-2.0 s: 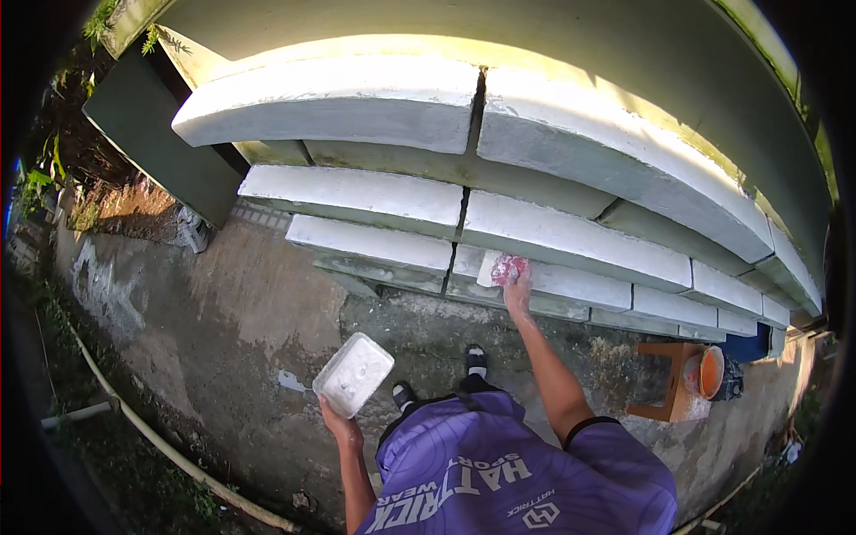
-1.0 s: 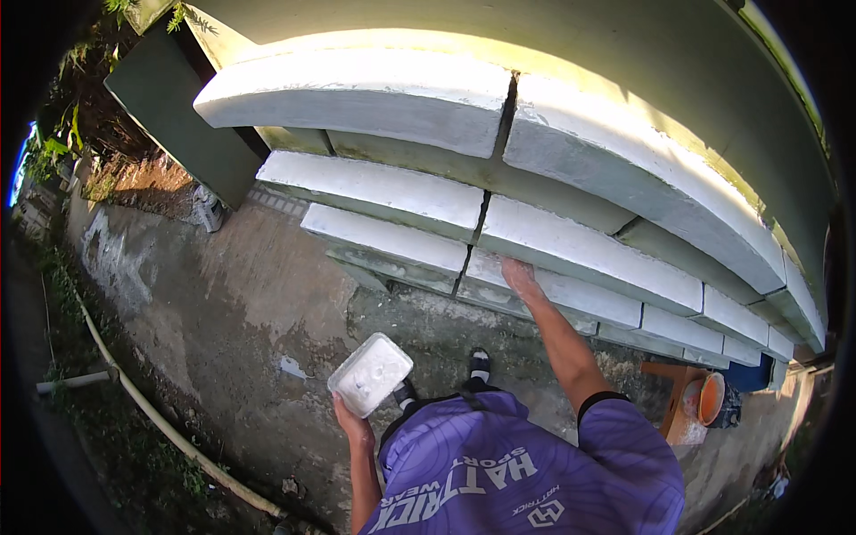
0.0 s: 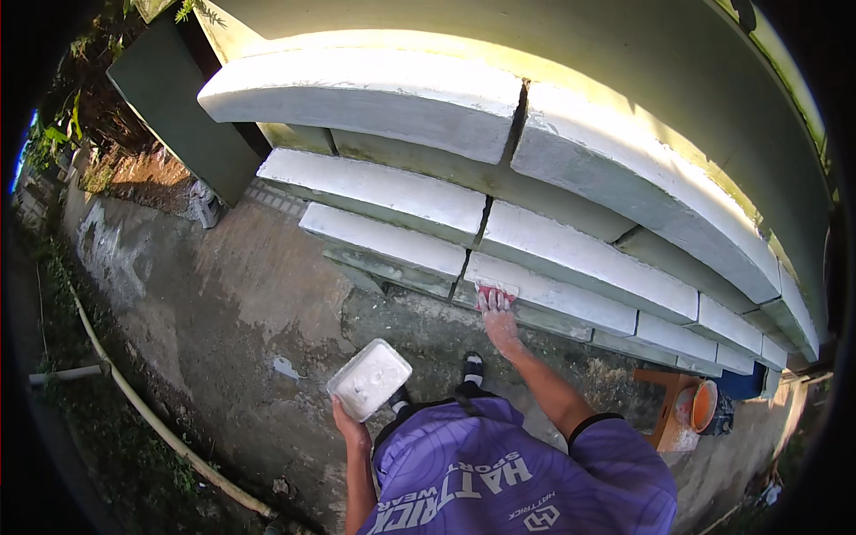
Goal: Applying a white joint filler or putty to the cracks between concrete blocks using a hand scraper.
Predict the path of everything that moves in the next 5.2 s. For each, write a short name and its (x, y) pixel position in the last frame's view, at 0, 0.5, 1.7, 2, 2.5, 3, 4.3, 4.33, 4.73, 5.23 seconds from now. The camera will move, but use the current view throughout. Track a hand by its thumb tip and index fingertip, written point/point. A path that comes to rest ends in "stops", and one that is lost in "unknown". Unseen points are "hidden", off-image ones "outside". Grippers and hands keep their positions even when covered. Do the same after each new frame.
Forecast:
white rectangular plastic tray: (369, 380) (373, 378) (392, 374) (398, 368) (404, 371) (398, 375) (400, 376) (401, 375) (412, 369) (413, 368)
red-handled hand scraper: (496, 290) (494, 276) (540, 294) (528, 310) (521, 312) (500, 316) (487, 279) (491, 278) (483, 309) (494, 304)
left hand: (331, 399)/(341, 386) (334, 397)/(342, 384) (353, 393)/(362, 380) (359, 388)/(368, 375) (367, 388)/(376, 375) (360, 396)/(368, 383) (364, 396)/(373, 383) (364, 395)/(373, 382) (374, 387)/(390, 375) (373, 388)/(389, 374)
right hand: (488, 311)/(484, 292) (481, 296)/(479, 278) (531, 312)/(529, 295) (523, 330)/(521, 313) (520, 325)/(517, 307) (496, 330)/(492, 313) (481, 302)/(475, 284) (484, 294)/(480, 275) (481, 330)/(473, 313) (489, 327)/(484, 309)

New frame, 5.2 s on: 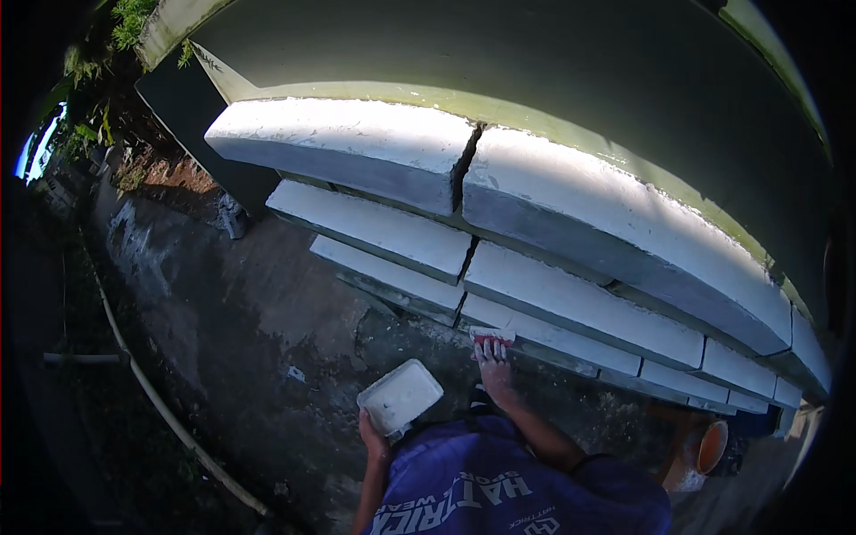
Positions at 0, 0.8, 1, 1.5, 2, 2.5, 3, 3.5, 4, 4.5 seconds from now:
white rectangular plastic tray: (400, 396) (395, 397) (395, 394) (394, 396) (398, 395) (407, 388) (413, 388) (411, 390) (416, 386) (422, 384)
red-handled hand scraper: (491, 338) (494, 344) (519, 322) (498, 344) (506, 351) (540, 333) (539, 337) (526, 350) (528, 362) (557, 348)
left hand: (360, 410)/(378, 399) (355, 410)/(372, 398) (356, 407)/(370, 396) (354, 409)/(374, 397) (359, 407)/(373, 396) (366, 401)/(382, 390) (371, 402)/(387, 392) (371, 405)/(386, 394) (374, 401)/(390, 390) (380, 396)/(397, 386)
right hand: (485, 360)/(481, 342) (490, 365)/(482, 348) (512, 336)/(507, 318) (495, 367)/(487, 349) (504, 373)/(496, 353) (534, 348)/(531, 330) (531, 360)/(528, 339) (524, 372)/(519, 352) (530, 379)/(524, 358) (548, 364)/(548, 346)

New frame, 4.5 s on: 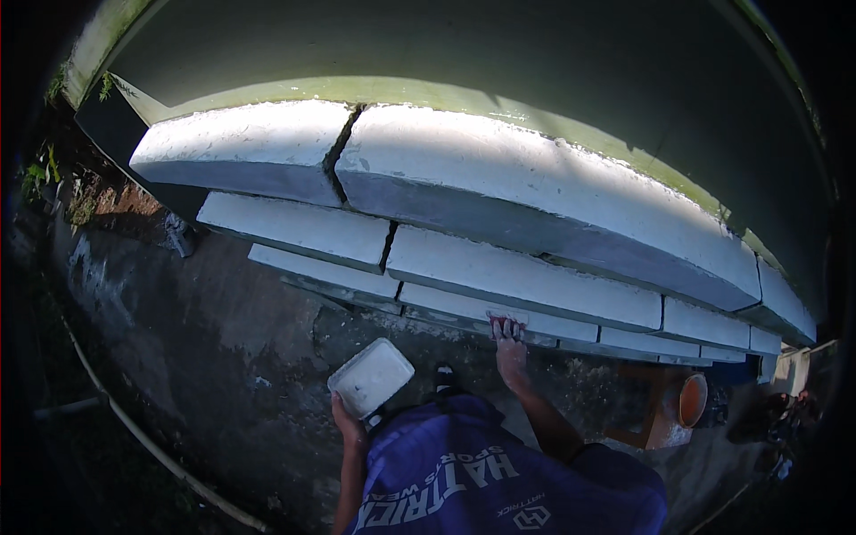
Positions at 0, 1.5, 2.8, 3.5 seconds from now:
white rectangular plastic tray: (370, 377) (425, 362) (415, 356) (417, 356)
red-handled hand scraper: (507, 324) (518, 319) (482, 303) (487, 324)
left hand: (331, 395)/(348, 382) (382, 361)/(399, 357) (375, 363)/(390, 356) (376, 364)/(388, 357)
right hand: (501, 341)/(497, 322) (513, 334)/(509, 321) (473, 314)/(473, 312) (491, 338)/(484, 317)

